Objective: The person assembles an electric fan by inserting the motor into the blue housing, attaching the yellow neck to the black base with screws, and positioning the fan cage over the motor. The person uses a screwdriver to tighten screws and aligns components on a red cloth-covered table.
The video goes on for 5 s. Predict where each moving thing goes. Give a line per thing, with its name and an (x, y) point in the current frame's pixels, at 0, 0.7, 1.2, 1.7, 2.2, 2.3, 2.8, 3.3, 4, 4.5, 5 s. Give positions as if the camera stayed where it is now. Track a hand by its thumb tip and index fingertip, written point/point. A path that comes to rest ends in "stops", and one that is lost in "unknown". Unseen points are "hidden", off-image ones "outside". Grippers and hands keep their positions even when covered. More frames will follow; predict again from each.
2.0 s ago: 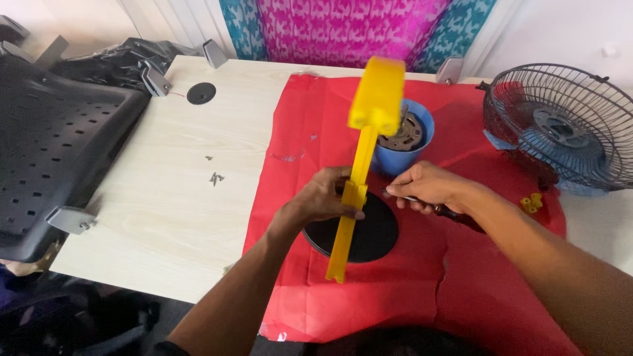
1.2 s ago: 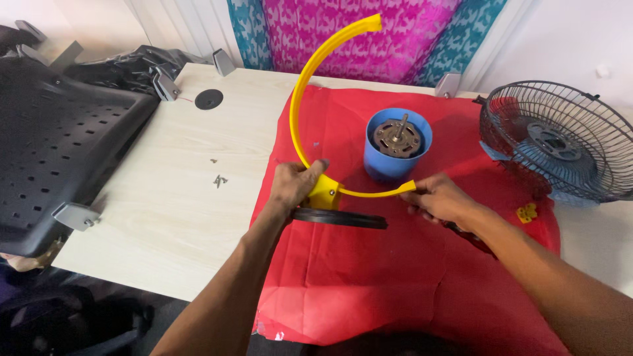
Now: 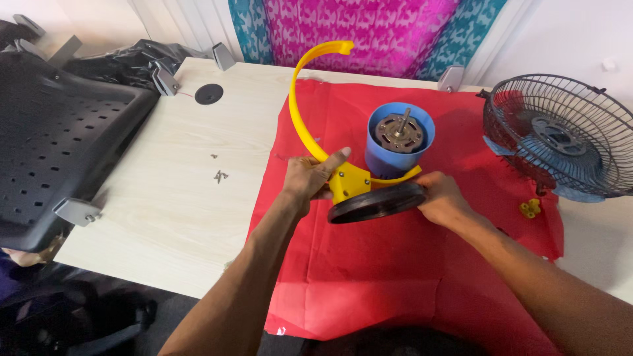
yellow curved fan neck with black base: (348, 183) (343, 187) (349, 193) (349, 195) (349, 191) (350, 189) (355, 189) stops
dark-handled screwdriver: hidden (411, 181) (427, 185) (406, 189) (454, 206) (458, 206) (458, 201) (454, 187) (435, 216) (456, 203) (388, 193)
left hand: (346, 149)/(341, 171) (341, 151)/(343, 155) (342, 134)/(350, 165) (347, 153)/(352, 169) (351, 197)/(347, 184) (350, 196)/(346, 183) (343, 174)/(350, 176) (343, 178)/(345, 180) (345, 181)/(348, 179) (345, 177)/(347, 180) (344, 179)/(345, 176)
right hand: (415, 196)/(411, 193) (411, 186)/(413, 184) (409, 181)/(411, 177) (395, 191)/(385, 176) (376, 192)/(372, 182) (377, 191)/(372, 181) (378, 186)/(375, 175) (384, 185)/(378, 179) (383, 201)/(376, 197) (384, 190)/(382, 185) (382, 189)/(380, 196)

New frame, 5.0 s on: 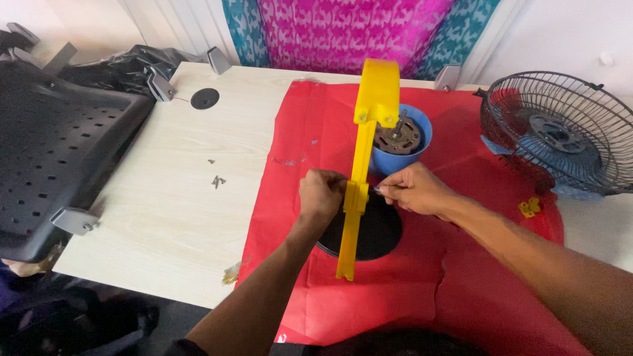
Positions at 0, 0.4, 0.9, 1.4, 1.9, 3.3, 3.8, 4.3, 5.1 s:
yellow curved fan neck with black base: (356, 197) (355, 197) (356, 195) (357, 197) (356, 197) (354, 195) (338, 180) (294, 164) (250, 155)
dark-handled screwdriver: (388, 195) (436, 218) (461, 190) (381, 186) (434, 226) (481, 196) stops
left hand: (343, 182)/(343, 179) (343, 183)/(345, 181) (344, 182)/(345, 180) (344, 184)/(346, 180) (342, 182)/(346, 180) (363, 208)/(355, 181) (340, 170)/(331, 163) (289, 150)/(286, 142) (241, 141)/(229, 125)
right hand: (381, 190)/(379, 198) (382, 190)/(380, 197) (379, 190)/(376, 185) (373, 189)/(383, 205) (376, 187)/(373, 202) (401, 188)/(428, 162) (382, 173)/(439, 119) (378, 172)/(419, 127) (403, 179)/(424, 134)

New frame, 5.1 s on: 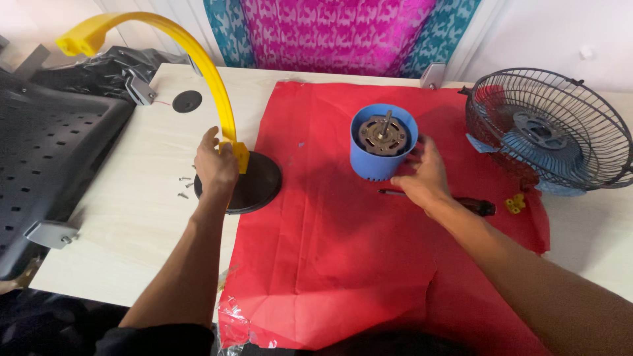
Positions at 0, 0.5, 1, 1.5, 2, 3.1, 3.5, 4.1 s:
black wire fan cage with open hub: (540, 130) (540, 130) (543, 130) (543, 127) (551, 96) (494, 60) (483, 41) (419, 59)
left hand: (225, 143)/(213, 128) (315, 164)/(302, 136) (319, 181)/(312, 155) (333, 180)/(329, 154) (393, 141)/(389, 126) (392, 118)/(382, 109) (390, 115)/(381, 108) (345, 120)/(342, 100)
right hand: (389, 179)/(410, 134) (510, 124)/(478, 142) (513, 136)/(491, 136) (516, 137)/(492, 134) (498, 136)/(479, 130) (440, 144)/(419, 138) (433, 143)/(409, 132) (423, 143)/(410, 127)

